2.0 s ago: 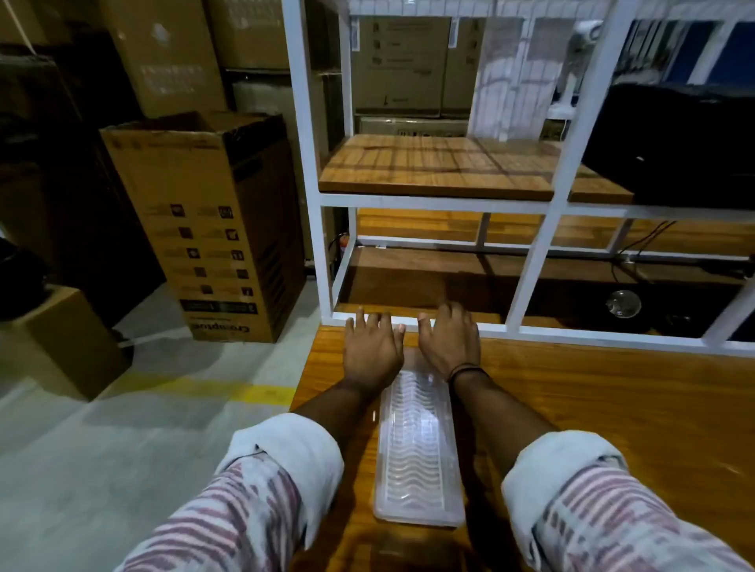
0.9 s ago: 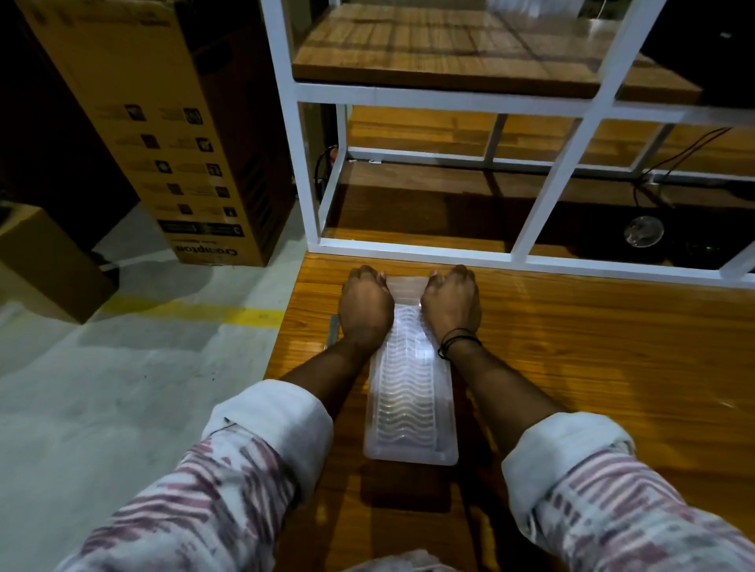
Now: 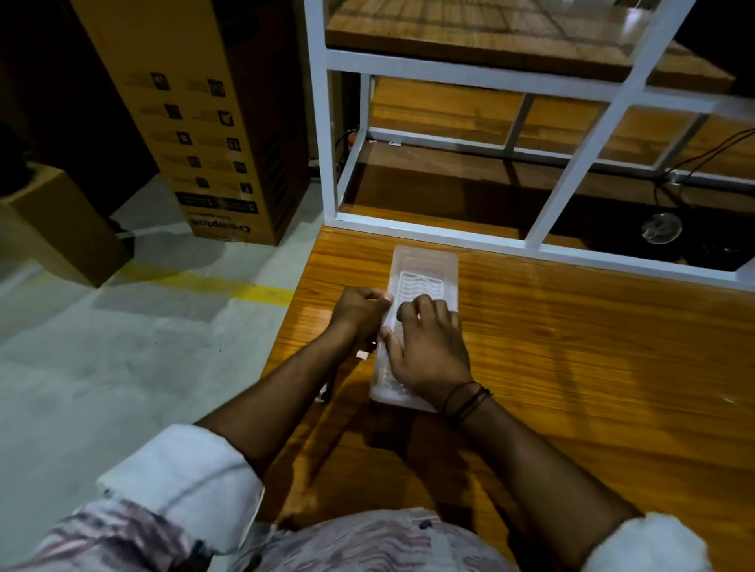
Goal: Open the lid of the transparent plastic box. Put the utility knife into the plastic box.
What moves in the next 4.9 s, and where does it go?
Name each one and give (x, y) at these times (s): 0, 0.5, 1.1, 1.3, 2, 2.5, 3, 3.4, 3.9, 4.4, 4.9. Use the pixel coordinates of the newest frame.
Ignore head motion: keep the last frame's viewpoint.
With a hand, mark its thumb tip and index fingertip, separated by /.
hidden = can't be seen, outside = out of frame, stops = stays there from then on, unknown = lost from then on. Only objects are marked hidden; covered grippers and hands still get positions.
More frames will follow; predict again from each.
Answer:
transparent plastic lid: (416, 323) (416, 321) (419, 321) (426, 317) (491, 340) (497, 349) stops
silver utility knife: (330, 372) (330, 372) (330, 372) (330, 372) (330, 372) (330, 372) (330, 372) (329, 333) (330, 331) (366, 288) (431, 301)
left hand: (391, 293)/(394, 300) (391, 293)/(392, 303) (388, 304)/(405, 307) (395, 301)/(411, 306) (386, 306)/(396, 305) (374, 310)/(383, 306) (351, 351)/(318, 344) (340, 340)/(318, 345) (340, 341)/(327, 347) (374, 296)/(365, 305) (429, 314)/(417, 303)
right hand: (382, 337)/(405, 319) (368, 395)/(406, 334) (368, 383)/(397, 333) (391, 361)/(415, 300) (501, 363)/(523, 319) (512, 381)/(530, 364) (472, 353)/(487, 319) (466, 341)/(478, 309) (461, 334)/(469, 302) (435, 294)/(434, 278) (418, 271)/(414, 271)

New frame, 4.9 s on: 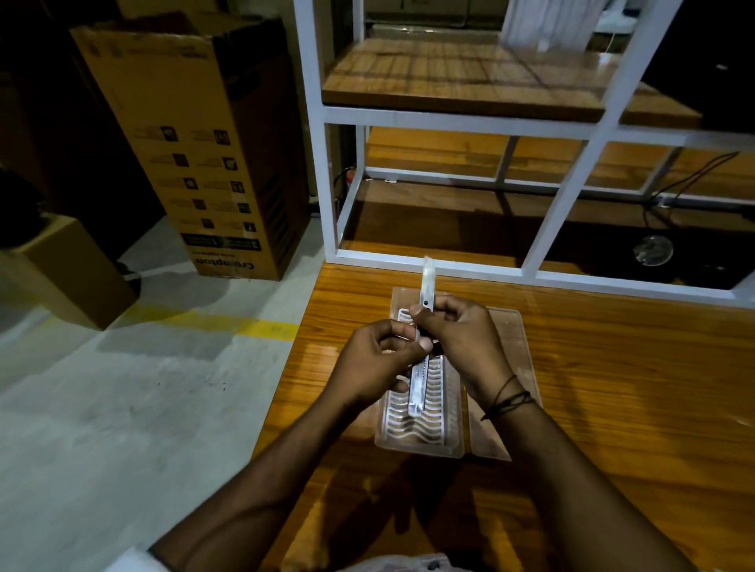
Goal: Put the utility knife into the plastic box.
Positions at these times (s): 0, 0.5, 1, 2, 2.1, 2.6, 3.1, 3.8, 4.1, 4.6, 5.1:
silver utility knife: (422, 349) (434, 350) (433, 344) (426, 335) (427, 335) (426, 334) (425, 340) (430, 349) (425, 357) (415, 352) (416, 352)
left hand: (430, 348)/(418, 338) (437, 424)/(431, 327) (442, 416)/(427, 326) (438, 401)/(418, 323) (440, 402)/(418, 322) (438, 403)/(418, 320) (438, 406)/(422, 328) (422, 359)/(428, 346) (403, 356)/(394, 331) (398, 367)/(388, 333) (397, 368)/(388, 333)
right hand: (416, 306)/(413, 306) (431, 311)/(427, 304) (427, 319)/(433, 292) (416, 341)/(431, 297) (416, 344)/(431, 299) (416, 353)/(432, 303) (428, 355)/(431, 321) (430, 364)/(439, 329) (424, 366)/(431, 331) (406, 367)/(408, 334) (415, 374)/(413, 359)

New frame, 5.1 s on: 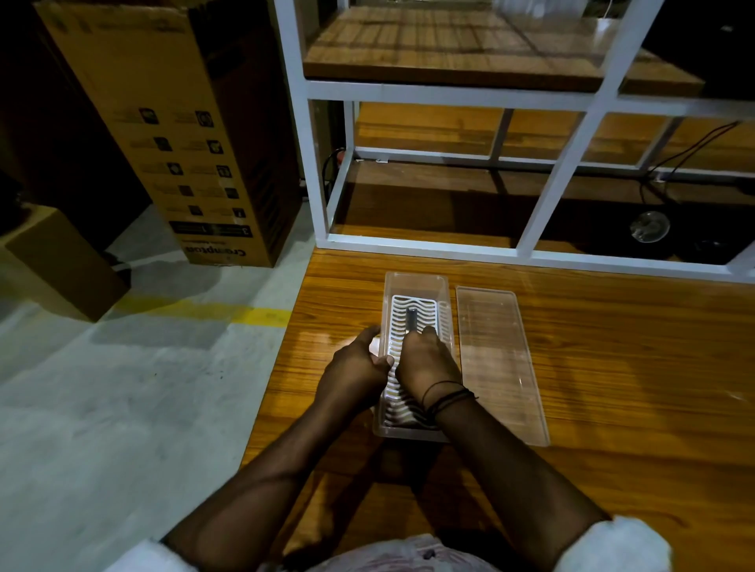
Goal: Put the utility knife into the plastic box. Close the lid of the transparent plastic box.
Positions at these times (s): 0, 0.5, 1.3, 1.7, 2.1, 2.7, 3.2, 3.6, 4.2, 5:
transparent plastic lid: (498, 362) (498, 362) (494, 358) (458, 348) (426, 349) (412, 352) (413, 352) (415, 349) (416, 348) (415, 361)
left hand: (392, 353)/(381, 319) (394, 353)/(382, 319) (391, 354)/(383, 329) (390, 353)/(385, 327) (385, 358)/(386, 327) (378, 346)/(386, 334) (388, 357)/(380, 318) (392, 318)/(382, 295) (404, 305)/(393, 266) (385, 414)/(392, 334)
right hand: (410, 359)/(408, 344) (471, 337)/(473, 317) (496, 360)/(487, 339) (443, 346)/(447, 320) (385, 364)/(425, 321) (397, 376)/(421, 340) (411, 360)/(425, 339) (427, 310)/(444, 278) (422, 294)/(447, 265) (444, 358)/(439, 332)

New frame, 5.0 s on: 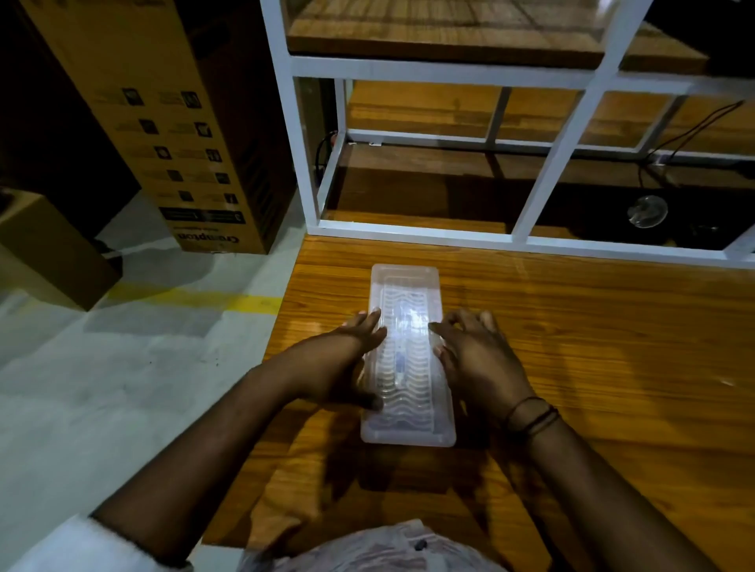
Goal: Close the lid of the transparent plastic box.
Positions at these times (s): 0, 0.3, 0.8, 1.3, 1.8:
left hand: (376, 404)/(383, 322) (367, 424)/(386, 311) (367, 414)/(386, 306) (386, 313)/(382, 293) (393, 316)/(385, 278)
right hand: (435, 347)/(431, 321) (436, 418)/(432, 327) (441, 437)/(430, 325) (402, 320)/(411, 302) (399, 318)/(409, 282)

